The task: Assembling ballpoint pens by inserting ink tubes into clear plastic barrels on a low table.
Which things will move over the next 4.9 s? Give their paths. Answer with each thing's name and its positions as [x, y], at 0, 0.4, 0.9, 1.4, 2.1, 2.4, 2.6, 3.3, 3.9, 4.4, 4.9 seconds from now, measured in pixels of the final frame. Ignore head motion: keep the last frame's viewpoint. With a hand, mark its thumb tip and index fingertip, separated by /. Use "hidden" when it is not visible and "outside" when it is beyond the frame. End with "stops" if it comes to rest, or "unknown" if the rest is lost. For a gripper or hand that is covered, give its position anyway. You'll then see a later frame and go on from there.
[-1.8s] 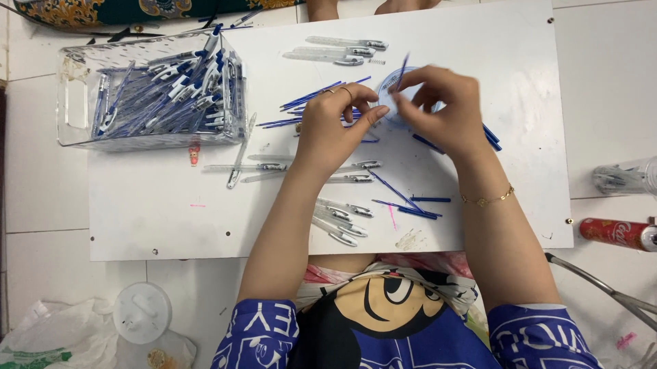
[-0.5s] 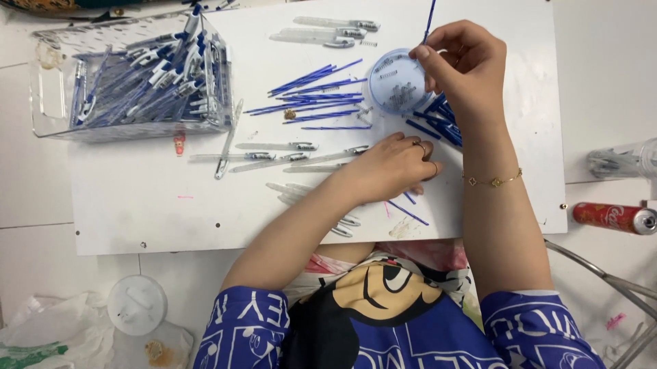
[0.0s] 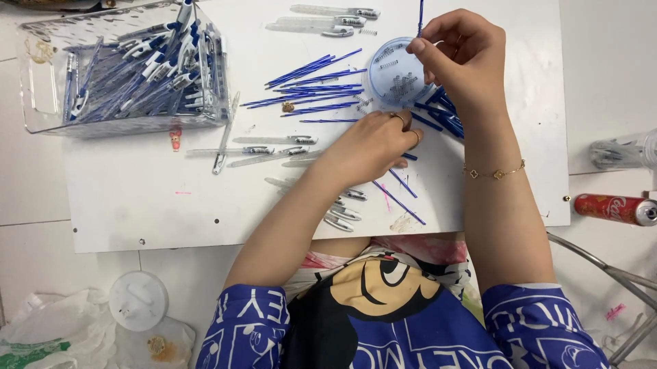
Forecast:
thin blue ink tube: [421, 16] [403, 11] [357, 49] [356, 61] [352, 64] [345, 69] [352, 62] [355, 60] [359, 59] [417, 68] outside
short dark blue pen plunger: [408, 156] [367, 118] [285, 40] [281, 41] [290, 41] [292, 40] [288, 37] [289, 37] [318, 42] [393, 91] [332, 45]
left hand: [400, 160]/[411, 138] [399, 126]/[406, 122] [286, 37]/[278, 32] [279, 35]/[269, 34] [286, 34]/[278, 32] [287, 34]/[279, 30] [279, 30]/[272, 28] [278, 30]/[276, 27] [322, 39]/[307, 33] [386, 109]/[383, 114] [330, 54]/[331, 51]
right hand: [411, 45]/[423, 36] [409, 52]/[419, 34] [391, 75]/[394, 65] [392, 80]/[395, 70] [383, 91]/[386, 77] [381, 89]/[380, 78] [389, 85]/[390, 72] [393, 84]/[394, 70] [394, 83]/[392, 73] [432, 44]/[439, 58] [369, 130]/[365, 119]

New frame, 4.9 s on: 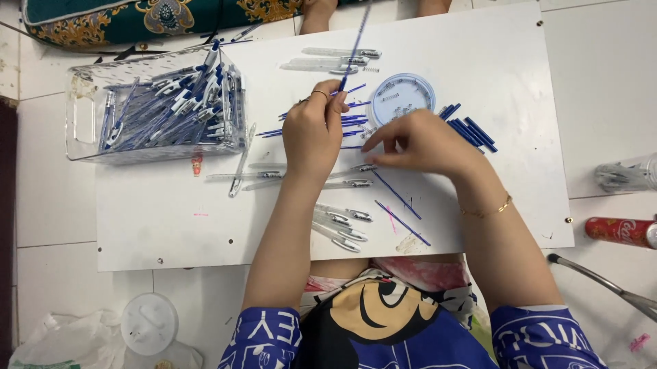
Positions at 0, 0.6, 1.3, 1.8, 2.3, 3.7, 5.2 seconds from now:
thin blue ink tube: [357, 41] [350, 44] [374, 69] [376, 95] hidden [388, 52] [389, 73]
short dark blue pen plunger: [342, 86] [333, 93] [359, 96] [369, 105] hidden [356, 77] [355, 86]
short dark blue pen plunger: hidden hidden hidden hidden hidden [393, 144] [415, 137]
clear pen barrel with white clip: [346, 171] [376, 155] [438, 278] [439, 264] [385, 291] [406, 114] [462, 52]
left hand: [340, 93]/[341, 90] [339, 89]/[338, 83] [364, 95]/[365, 85] [376, 102]/[373, 94] [375, 107]/[374, 100] [355, 82]/[351, 78] [351, 89]/[357, 82]
right hand: [376, 158]/[372, 148] [385, 160]/[378, 151] [412, 119]/[406, 116] [420, 285]/[447, 288] [396, 288]/[384, 274] [405, 131]/[415, 100] [446, 53]/[450, 44]

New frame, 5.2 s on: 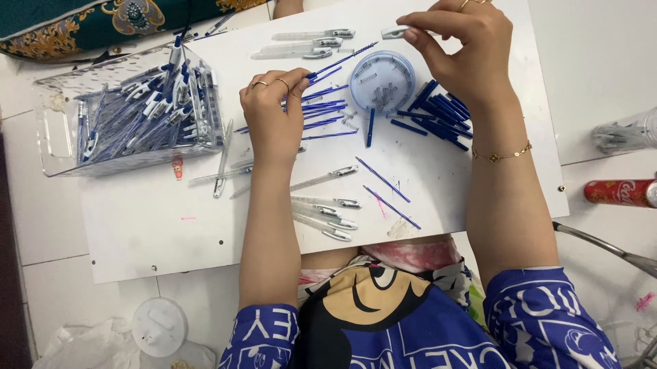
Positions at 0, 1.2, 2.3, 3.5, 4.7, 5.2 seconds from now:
thin blue ink tube: [343, 59] [356, 80] [384, 119] [174, 63] hidden hidden
short dark blue pen plunger: [309, 77] [337, 87] hidden hidden hidden hidden
clear pen barrel with white clip: [409, 31] [390, 66] [388, 132] [174, 63] hidden hidden
left hand: [305, 80]/[310, 73] [333, 89]/[337, 83] [362, 108]/[371, 102] [172, 86]/[169, 70] [334, 137]/[333, 132] [330, 131]/[332, 123]
right hand: [398, 31]/[400, 21] [388, 53]/[387, 62] [403, 44]/[390, 17] [421, 29]/[430, 46] [406, 127]/[393, 105] [379, 131]/[367, 118]

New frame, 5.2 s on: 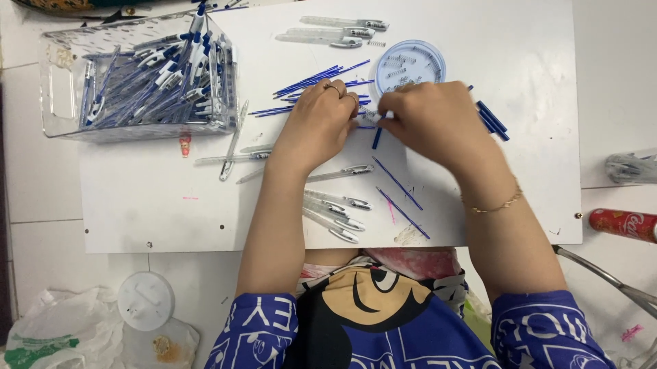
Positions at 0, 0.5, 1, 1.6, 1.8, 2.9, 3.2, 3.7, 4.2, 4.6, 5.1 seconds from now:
short dark blue pen plunger: [377, 135] [377, 135] [377, 135] [377, 135] [377, 135] [377, 135] [377, 135] [377, 135] [403, 122] [402, 97] [322, 37]
thin blue ink tube: [359, 127] [342, 106] [326, 86] [327, 65] [323, 60] [346, 64] [346, 62] [405, 16] [419, 11] [408, 5] [389, 35]
small metal spring: hidden hidden hidden [372, 100] [360, 92] [364, 88] [361, 87] hidden hidden hidden hidden
left hand: [346, 123]/[349, 116] [333, 116]/[347, 106] [309, 62]/[320, 68] [313, 54]/[319, 55] [304, 53]/[313, 53] [355, 68]/[353, 69] [356, 69]/[352, 71] [402, 114]/[380, 105] [371, 129]/[374, 115] [357, 96]/[363, 85] [291, 49]/[286, 39]
right hand: [396, 129]/[386, 114] [396, 126]/[385, 110] [374, 118]/[380, 115] [385, 92]/[388, 94] [374, 91]/[372, 89] [372, 94]/[372, 88] [367, 97]/[374, 86] [397, 65]/[414, 51] [410, 56]/[419, 34] [426, 43]/[431, 31] [418, 48]/[420, 39]

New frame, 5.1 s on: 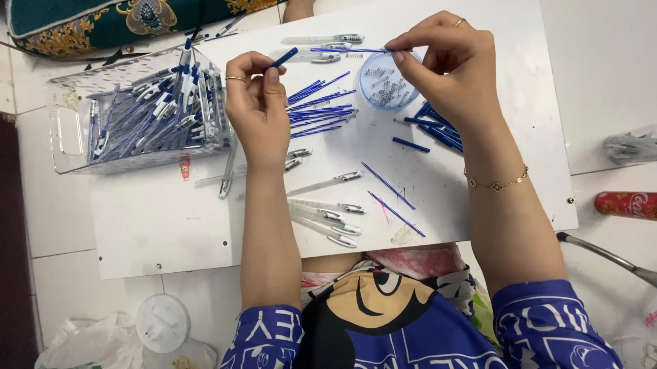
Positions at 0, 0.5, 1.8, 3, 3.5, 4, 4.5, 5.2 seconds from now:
short dark blue pen plunger: [281, 59] [291, 63] [285, 67] [358, 91] [361, 92] [362, 91] [357, 91] [349, 90]
thin blue ink tube: [350, 50] [347, 56] [279, 28] [390, 51] [396, 57] [391, 65] [390, 48] [398, 43]
clear pen barrel with white clip: [325, 183] [325, 183] [325, 183] [454, 3] [457, 6] [438, 17] [388, 48] [396, 44]
left hand: [274, 69]/[268, 60] [284, 68]/[280, 62] [298, 75]/[297, 67] [355, 97]/[366, 97] [357, 99]/[367, 101] [359, 100]/[363, 96] [356, 95]/[345, 78] [353, 101]/[355, 79]
right hand: [394, 57]/[394, 48] [393, 62]/[392, 52] [343, 169]/[341, 156] outside [479, 2]/outside [454, 9]/outside [365, 68]/[374, 51] [383, 60]/[385, 50]

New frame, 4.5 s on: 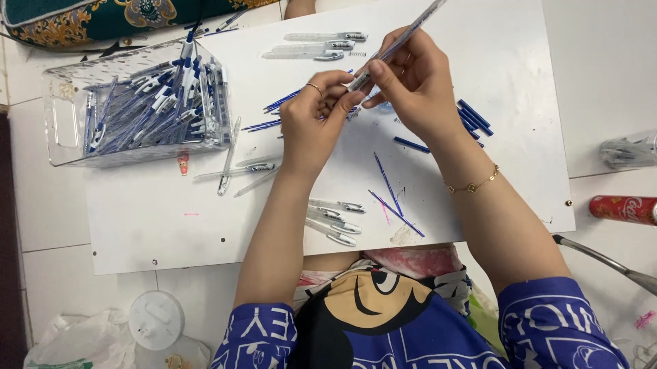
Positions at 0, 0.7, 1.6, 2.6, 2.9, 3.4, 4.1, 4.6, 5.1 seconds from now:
thin blue ink tube: hidden hidden hidden hidden hidden hidden [322, 83] [316, 84] [307, 76]
left hand: [360, 94]/[349, 76] [357, 100]/[360, 77] [369, 113]/[368, 108] [211, 68]/[226, 49] [305, 91]/[295, 81] [325, 120]/[326, 121] [310, 84]/[307, 71] [319, 84]/[315, 77] [309, 80]/[298, 67]
right hand: [371, 66]/[380, 49] [389, 59]/[390, 49] [373, 75]/[382, 71] [356, 110]/[354, 105] [360, 106]/[359, 101] [364, 101]/[362, 99] [364, 106]/[345, 63] [359, 98]/[357, 95] [360, 90]/[359, 84]

